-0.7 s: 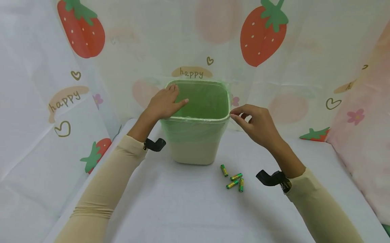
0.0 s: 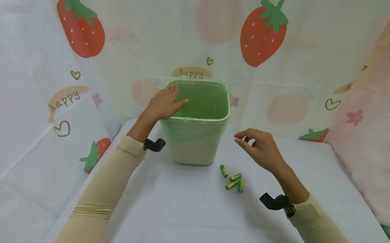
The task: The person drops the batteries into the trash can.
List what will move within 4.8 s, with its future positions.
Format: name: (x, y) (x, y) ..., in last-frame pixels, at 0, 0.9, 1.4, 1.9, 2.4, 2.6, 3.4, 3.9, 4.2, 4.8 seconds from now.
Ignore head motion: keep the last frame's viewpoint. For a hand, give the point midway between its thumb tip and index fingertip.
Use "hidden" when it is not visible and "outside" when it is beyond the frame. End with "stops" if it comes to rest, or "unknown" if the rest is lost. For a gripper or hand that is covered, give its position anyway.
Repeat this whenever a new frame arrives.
green and yellow battery: (241, 185) (241, 185) (241, 185) (240, 185) (240, 184) (241, 184) (246, 185) (247, 181) (246, 180) (242, 177)
right hand: (230, 138) (234, 161) (235, 173) (236, 180) (236, 183) (237, 183) (242, 183) (241, 180) (241, 177) (237, 174)

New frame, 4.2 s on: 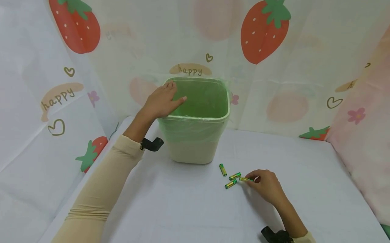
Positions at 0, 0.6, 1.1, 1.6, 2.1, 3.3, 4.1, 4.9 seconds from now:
green and yellow battery: (246, 180) (242, 177) (241, 168) (238, 150) (234, 130) (213, 102) (205, 109) hidden
right hand: (240, 176) (236, 174) (235, 166) (233, 151) (229, 132) (209, 106) (200, 109) (202, 107)

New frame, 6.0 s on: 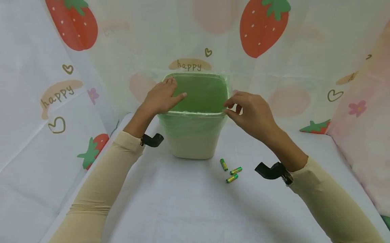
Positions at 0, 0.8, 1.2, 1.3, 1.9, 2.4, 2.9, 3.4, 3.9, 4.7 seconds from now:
green and yellow battery: (236, 171) (236, 171) (236, 171) (236, 171) (236, 171) (236, 171) (234, 169) (234, 168) (234, 170) (236, 160)
right hand: (220, 111) (232, 128) (235, 138) (236, 141) (233, 156) (234, 164) (233, 167) (231, 166) (232, 168) (232, 159)

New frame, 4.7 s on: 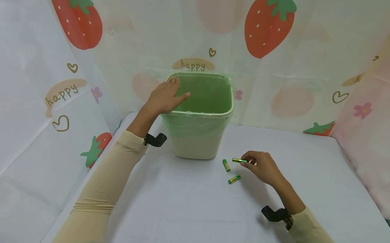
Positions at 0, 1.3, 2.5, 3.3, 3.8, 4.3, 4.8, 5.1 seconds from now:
green and yellow battery: (239, 161) (237, 132) (217, 106) (213, 97) hidden hidden hidden hidden
right hand: (236, 160) (235, 134) (217, 108) (212, 98) (211, 97) (212, 98) (219, 102) (223, 105)

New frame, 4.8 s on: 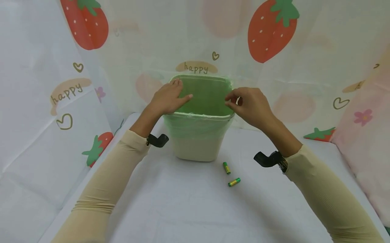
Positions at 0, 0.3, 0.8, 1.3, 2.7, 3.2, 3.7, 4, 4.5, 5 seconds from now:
green and yellow battery: (234, 182) (234, 182) (234, 182) (234, 182) (234, 182) (234, 183) (234, 184) (234, 184) (235, 183) (237, 172)
right hand: (221, 105) (226, 108) (235, 121) (238, 142) (231, 171) (230, 176) (228, 180) (228, 181) (229, 180) (231, 171)

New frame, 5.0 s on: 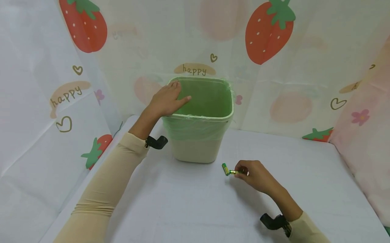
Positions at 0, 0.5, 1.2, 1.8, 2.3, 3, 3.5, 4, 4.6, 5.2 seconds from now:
green and yellow battery: (236, 173) (238, 163) (241, 150) (241, 141) (238, 131) (227, 115) (217, 106) (210, 104) (208, 107) hidden
right hand: (230, 171) (231, 163) (234, 152) (234, 143) (231, 134) (222, 118) (213, 111) (206, 109) (202, 105) (204, 104)

